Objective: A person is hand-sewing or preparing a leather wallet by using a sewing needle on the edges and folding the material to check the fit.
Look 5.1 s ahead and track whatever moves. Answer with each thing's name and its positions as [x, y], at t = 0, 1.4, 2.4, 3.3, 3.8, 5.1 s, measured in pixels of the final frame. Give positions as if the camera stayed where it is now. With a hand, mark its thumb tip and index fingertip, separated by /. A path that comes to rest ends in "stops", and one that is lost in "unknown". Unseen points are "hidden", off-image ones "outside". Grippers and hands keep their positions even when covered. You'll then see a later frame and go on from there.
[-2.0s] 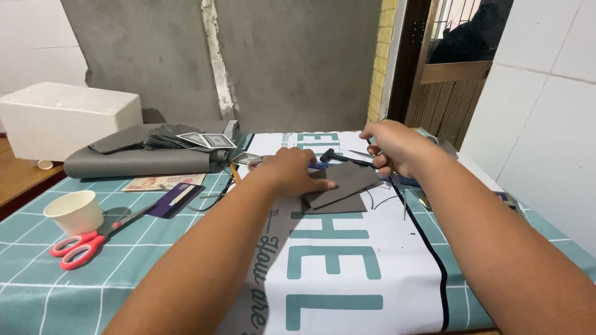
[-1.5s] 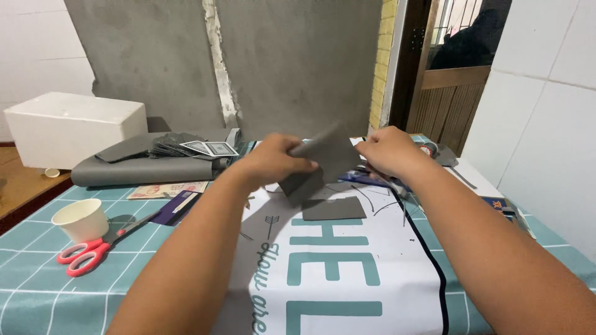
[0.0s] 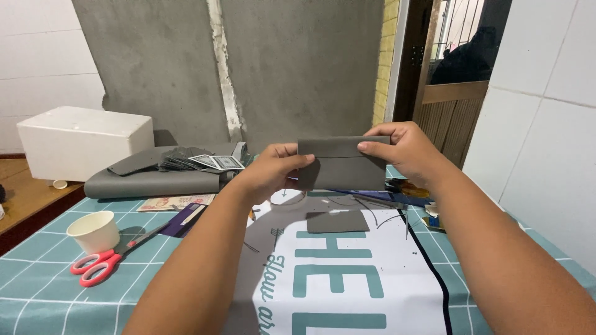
gray leather wallet: [343, 163] [337, 158] [340, 169] [346, 125] [337, 135] [333, 144]
left hand: [316, 160]/[322, 158] [317, 145]/[319, 151] [318, 177]/[328, 161] [302, 141]/[307, 134] [316, 152]/[302, 121] [336, 174]/[332, 143]
right hand: [358, 149]/[357, 145] [358, 129]/[354, 137] [361, 130]/[355, 143] [366, 134]/[370, 124] [384, 116]/[378, 100] [339, 145]/[343, 137]

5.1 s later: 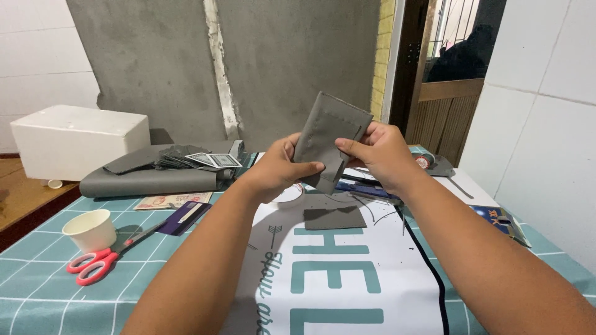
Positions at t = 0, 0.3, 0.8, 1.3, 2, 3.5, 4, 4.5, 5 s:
gray leather wallet: [330, 140] [328, 145] [318, 137] [333, 140] [335, 148] [336, 145] [331, 147] [332, 153] [333, 159]
left hand: [332, 171]/[329, 140] [327, 183]/[328, 138] [311, 139]/[317, 135] [301, 147]/[299, 143] [302, 153]/[303, 146] [304, 141]/[304, 133] [311, 145]/[314, 144] [326, 152]/[326, 144] [322, 145]/[325, 146]
right hand: [335, 141]/[339, 134] [332, 142]/[336, 135] [336, 143]/[340, 145] [369, 127]/[367, 124] [347, 141]/[355, 126] [359, 122]/[364, 124] [336, 142]/[342, 124] [338, 144]/[344, 148] [334, 145]/[341, 144]

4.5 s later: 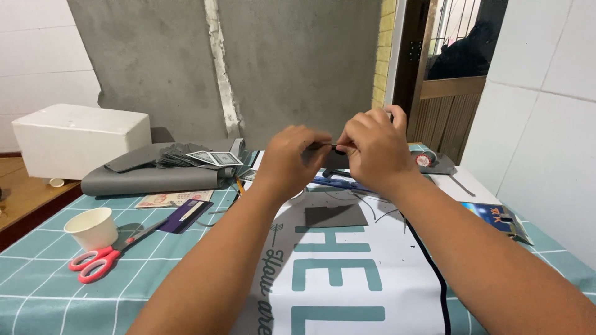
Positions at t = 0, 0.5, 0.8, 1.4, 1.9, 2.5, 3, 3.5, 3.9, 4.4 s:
gray leather wallet: [333, 152] [334, 158] [334, 135] [332, 144] [338, 149] [328, 146] [325, 133] [326, 137] [328, 143] [326, 142]
left hand: [327, 150]/[327, 142] [323, 144]/[326, 144] [305, 132]/[306, 135] [297, 132]/[296, 131] [284, 123]/[300, 127] [290, 139]/[287, 121] [341, 136]/[330, 126] [302, 138]/[314, 133] [293, 127]/[317, 135] [283, 116]/[310, 130]
right hand: [339, 142]/[345, 146] [335, 143]/[342, 142] [346, 131]/[352, 128] [356, 121]/[363, 125] [364, 113]/[371, 123] [358, 143]/[361, 143] [327, 149]/[333, 138] [372, 114]/[372, 113] [363, 126]/[361, 125] [360, 125]/[357, 121]

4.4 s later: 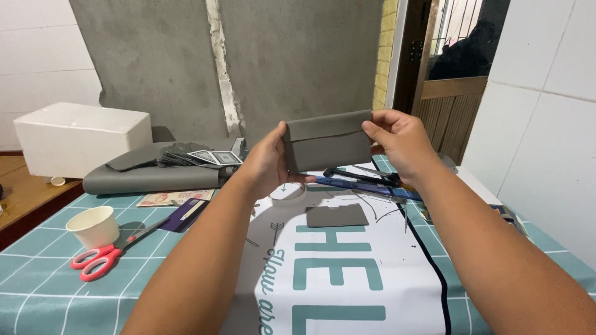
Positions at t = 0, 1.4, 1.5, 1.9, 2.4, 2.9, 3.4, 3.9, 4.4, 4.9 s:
gray leather wallet: [329, 141] [330, 138] [330, 144] [331, 122] [300, 137] [303, 144] [334, 141] [327, 141] [330, 171] [330, 172]
left hand: [286, 114]/[313, 129] [295, 151]/[292, 144] [295, 150]/[295, 144] [301, 151]/[296, 135] [269, 112]/[305, 131] [306, 138]/[306, 132] [307, 144]/[310, 137] [289, 136]/[294, 133] [293, 153]/[300, 145] [294, 160]/[298, 151]
right hand: [363, 125]/[360, 120] [366, 136]/[365, 141] [366, 134]/[365, 143] [369, 134]/[369, 131] [323, 155]/[323, 158] [331, 152]/[334, 136] [357, 130]/[360, 130] [370, 140]/[370, 127] [367, 148]/[356, 144] [373, 150]/[363, 150]

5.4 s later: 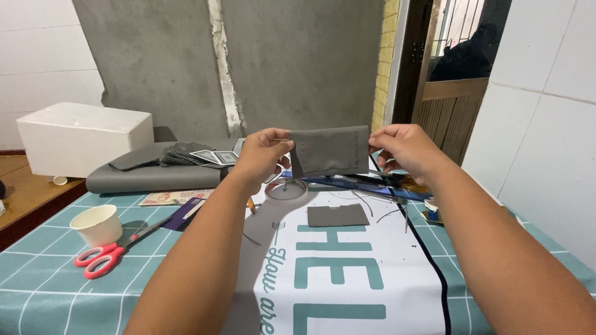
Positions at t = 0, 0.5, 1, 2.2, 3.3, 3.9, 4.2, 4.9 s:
gray leather wallet: [329, 152] [335, 155] [337, 150] [317, 139] [337, 123] [332, 123] [330, 123] [327, 132]
left hand: [289, 146]/[293, 139] [293, 150]/[297, 144] [298, 131]/[331, 163] [287, 121]/[281, 143] [269, 117]/[291, 142] [313, 126]/[308, 119] [302, 115]/[305, 118] [312, 140]/[304, 123]
right hand: [374, 142]/[367, 141] [375, 140]/[369, 142] [371, 129]/[364, 132] [348, 144]/[345, 135] [365, 110]/[365, 112] [360, 114]/[359, 119] [358, 126]/[355, 113] [347, 117]/[346, 98]

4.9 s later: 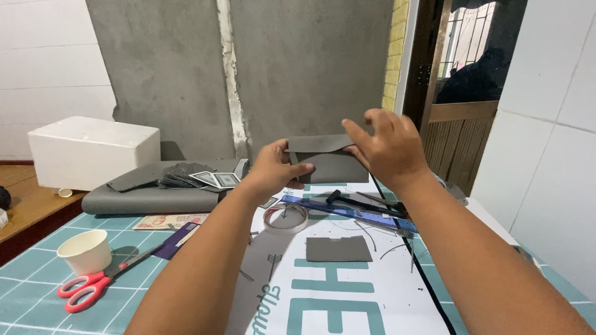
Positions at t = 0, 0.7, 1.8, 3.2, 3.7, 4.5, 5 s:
gray leather wallet: [329, 159] [333, 169] [344, 174] [338, 186] [336, 190] [335, 175] [326, 160]
left hand: [313, 168]/[306, 150] [319, 177]/[316, 155] [321, 183]/[321, 162] [324, 170]/[326, 168] [325, 174]/[324, 177] [328, 171]/[326, 170] [320, 161]/[320, 163]
right hand: [350, 144]/[349, 126] [335, 154]/[342, 152] [358, 143]/[355, 148] [336, 172]/[341, 175] [338, 178]/[333, 176] [339, 170]/[339, 172] [334, 161]/[333, 160]

